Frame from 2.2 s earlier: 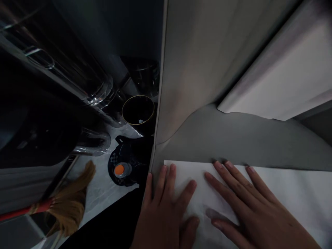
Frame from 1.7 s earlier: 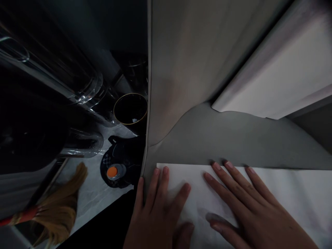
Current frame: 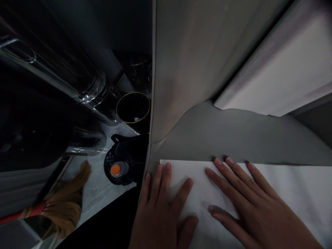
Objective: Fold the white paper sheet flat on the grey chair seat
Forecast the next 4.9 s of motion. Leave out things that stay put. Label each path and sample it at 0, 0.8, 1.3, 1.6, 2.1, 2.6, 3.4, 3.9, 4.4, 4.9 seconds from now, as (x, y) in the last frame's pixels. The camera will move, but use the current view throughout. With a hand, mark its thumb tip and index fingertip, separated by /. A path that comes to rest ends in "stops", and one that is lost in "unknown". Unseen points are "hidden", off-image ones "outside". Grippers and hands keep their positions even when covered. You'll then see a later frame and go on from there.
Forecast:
left hand: (189, 211)/(192, 179) (201, 229)/(191, 178) outside/(198, 211) outside (238, 244)/(211, 195) outside/(194, 239) outside/(186, 235) outside/(192, 241) outside/(192, 243) (213, 200)/(209, 168)
right hand: (212, 210)/(206, 172) (215, 213)/(210, 168) (218, 220)/(211, 169) (216, 218)/(208, 169) (211, 207)/(204, 168) (212, 214)/(205, 168) unknown

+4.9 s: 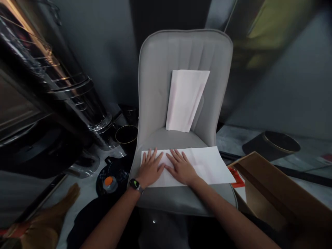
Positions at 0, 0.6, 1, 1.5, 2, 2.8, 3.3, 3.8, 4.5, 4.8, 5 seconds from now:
left hand: (164, 164)/(163, 153) (163, 165)/(163, 152) (165, 159)/(160, 152) (177, 151)/(174, 143) (182, 165)/(181, 151) (177, 165)/(177, 151) (178, 166)/(177, 152) (176, 168)/(176, 154) (162, 178)/(160, 162) (159, 179)/(158, 162) (153, 174)/(153, 160)
right hand: (165, 166)/(165, 154) (173, 164)/(178, 146) (199, 152)/(203, 144) (221, 145)/(220, 148) (188, 160)/(188, 149) (191, 157)/(198, 145) (192, 158)/(199, 145) (191, 159)/(196, 146) (179, 167)/(181, 153) (156, 171)/(153, 157) (157, 171)/(154, 157)

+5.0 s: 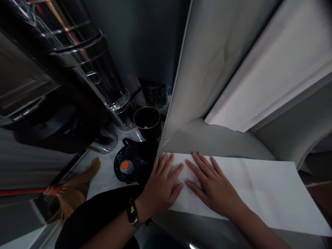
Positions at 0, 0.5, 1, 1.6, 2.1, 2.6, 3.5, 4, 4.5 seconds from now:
left hand: (182, 185)/(183, 165) (182, 187)/(183, 165) (180, 182)/(183, 163) (180, 179)/(183, 162) (191, 184)/(189, 162) (194, 189)/(195, 165) (195, 189)/(192, 161) (196, 189)/(191, 160) (194, 187)/(189, 159)
right hand: (188, 182)/(185, 161) (188, 182)/(186, 160) (192, 178)/(195, 156) (198, 178)/(203, 156) (200, 176)/(217, 154) (203, 174)/(221, 153) (231, 169)/(251, 154) (236, 165)/(256, 151) (247, 161)/(264, 149)

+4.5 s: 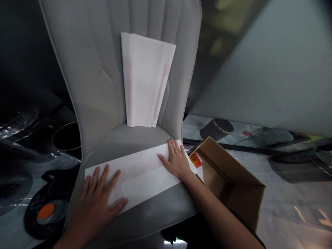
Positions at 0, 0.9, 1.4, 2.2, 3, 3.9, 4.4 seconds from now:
right hand: (158, 155)/(168, 141) (159, 152)/(170, 139) (160, 151)/(169, 138) (121, 199)/(127, 167) (175, 153)/(177, 140) (163, 152)/(171, 139) (105, 229)/(98, 203)

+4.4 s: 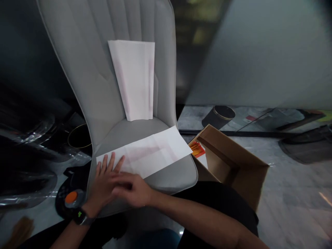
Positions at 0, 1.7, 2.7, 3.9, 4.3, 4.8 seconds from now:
long white folded paper sheet: (145, 158) (145, 158) (145, 158) (136, 159) (134, 159) (133, 158)
left hand: (127, 176)/(123, 158) (174, 155)/(164, 146) (140, 165)/(143, 156) (147, 169)/(148, 156) (152, 169)/(153, 155) (150, 169)/(149, 153)
right hand: (111, 190)/(106, 176) (182, 135)/(172, 138) (181, 134)/(171, 138) (168, 145)/(171, 140) (167, 143)/(169, 140) (163, 163)/(155, 160)

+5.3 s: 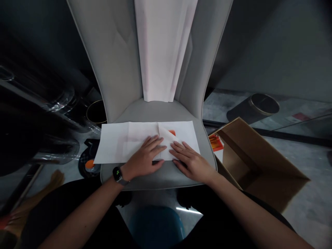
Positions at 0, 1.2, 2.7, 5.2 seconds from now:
left hand: (163, 160)/(168, 148) (170, 144)/(172, 130) (159, 137)/(164, 132) (164, 142)/(168, 132)
right hand: (176, 161)/(167, 151) (182, 135)/(179, 126) (176, 151)/(170, 150) unknown

